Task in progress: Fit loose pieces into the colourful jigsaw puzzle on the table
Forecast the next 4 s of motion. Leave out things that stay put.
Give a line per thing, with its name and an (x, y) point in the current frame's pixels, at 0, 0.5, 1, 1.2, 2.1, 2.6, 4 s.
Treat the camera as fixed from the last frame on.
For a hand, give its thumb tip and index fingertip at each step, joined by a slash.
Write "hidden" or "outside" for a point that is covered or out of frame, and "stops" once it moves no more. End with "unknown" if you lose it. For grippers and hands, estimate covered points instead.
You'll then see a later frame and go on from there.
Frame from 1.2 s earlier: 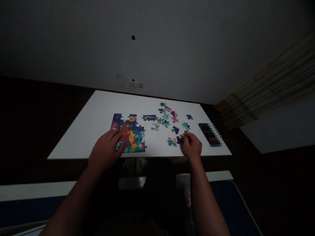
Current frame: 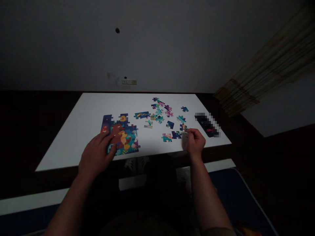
teal and pink puzzle piece: (167, 138) (167, 138) (166, 139) (165, 139) (141, 127) (133, 123) (133, 123)
right hand: (190, 133)/(186, 132) (179, 133)/(176, 132) (165, 143)/(164, 136) (164, 142)/(162, 138) (137, 125)/(136, 122) (131, 124)/(127, 121) (130, 122)/(128, 120)

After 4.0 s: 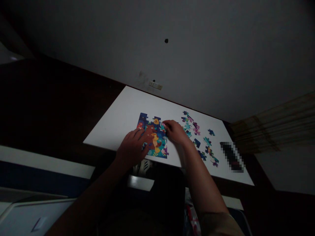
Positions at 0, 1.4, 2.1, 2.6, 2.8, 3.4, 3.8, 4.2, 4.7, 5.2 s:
teal and pink puzzle piece: (163, 127) (161, 114) (172, 128) (171, 129) (171, 130) (173, 135) (173, 137) (172, 137) (172, 138) (171, 142)
right hand: (165, 126)/(162, 123) (163, 112)/(162, 109) (174, 129)/(175, 125) (176, 131)/(173, 128) (175, 131)/(173, 129) (176, 136)/(174, 131) (176, 137)/(173, 133) (175, 137)/(173, 133) (178, 137)/(174, 134) (175, 141)/(170, 140)

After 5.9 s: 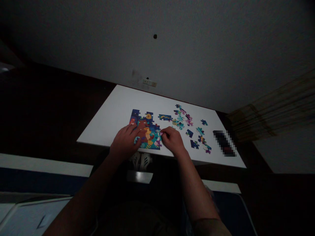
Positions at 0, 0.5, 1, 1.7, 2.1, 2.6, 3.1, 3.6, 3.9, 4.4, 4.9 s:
teal and pink puzzle piece: (161, 134) (162, 131) (164, 131) (162, 132) (161, 132) (161, 133) (161, 131) (163, 132) (162, 132) (181, 143) (180, 142)
right hand: (164, 134)/(160, 133) (167, 129)/(164, 127) (171, 127)/(166, 127) (169, 128)/(165, 128) (167, 129)/(164, 128) (166, 130)/(164, 128) (165, 131)/(164, 129) (164, 134)/(162, 129) (164, 134)/(162, 128) (186, 146)/(182, 142) (187, 143)/(183, 142)

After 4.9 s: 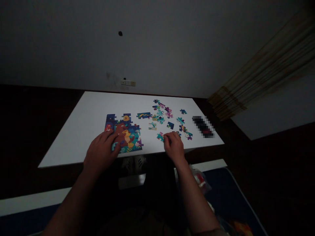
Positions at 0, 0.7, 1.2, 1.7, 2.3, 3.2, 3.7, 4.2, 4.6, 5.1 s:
teal and purple puzzle piece: (189, 136) (190, 135) (181, 137) (147, 135) (142, 137) (152, 134) (159, 132) (159, 132) (159, 132) hidden
light blue puzzle piece: (160, 113) (160, 113) (160, 113) (160, 113) (160, 113) (160, 113) (160, 113) (160, 112) (158, 110) (145, 133)
right hand: (166, 137)/(163, 137) (188, 137)/(189, 130) (178, 140)/(179, 134) (148, 135)/(146, 131) (143, 138)/(140, 132) (156, 135)/(152, 131) (163, 119)/(161, 116) (162, 116)/(157, 111) (161, 114)/(158, 108) (145, 136)/(146, 129)

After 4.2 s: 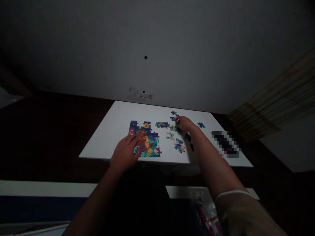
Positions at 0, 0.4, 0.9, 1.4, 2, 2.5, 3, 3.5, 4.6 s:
teal and purple puzzle piece: (178, 142) (178, 142) hidden hidden hidden (181, 146) (170, 145) (163, 147) (164, 146)
light blue puzzle piece: (178, 123) (177, 120) (163, 141) (162, 142) (159, 149) (162, 145) stops
right hand: (181, 126)/(176, 121) (181, 124)/(178, 119) (165, 143)/(165, 136) (164, 143)/(164, 137) (164, 144)/(162, 141) (178, 144)/(180, 141) (170, 142)/(169, 139) (164, 145)/(165, 139) (169, 144)/(167, 138)

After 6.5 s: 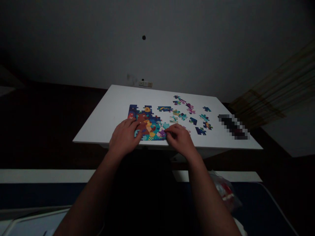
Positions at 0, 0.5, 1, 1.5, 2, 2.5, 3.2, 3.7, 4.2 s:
teal and purple puzzle piece: (162, 134) (165, 133) (170, 131) (161, 132) stops
pale green puzzle piece: (174, 120) (174, 120) (174, 120) (172, 120) (170, 119) (167, 127) stops
left hand: (141, 130)/(141, 123) (142, 130)/(141, 123) (142, 129)/(140, 123) (143, 131)/(143, 119) (139, 125)/(137, 114) stops
right hand: (169, 133)/(163, 132) (168, 141)/(164, 134) (170, 135)/(167, 126) (172, 121)/(169, 116) (173, 122)/(169, 116) (170, 127)/(164, 125) (171, 128)/(165, 128) (172, 131)/(165, 129) (173, 131)/(166, 128)

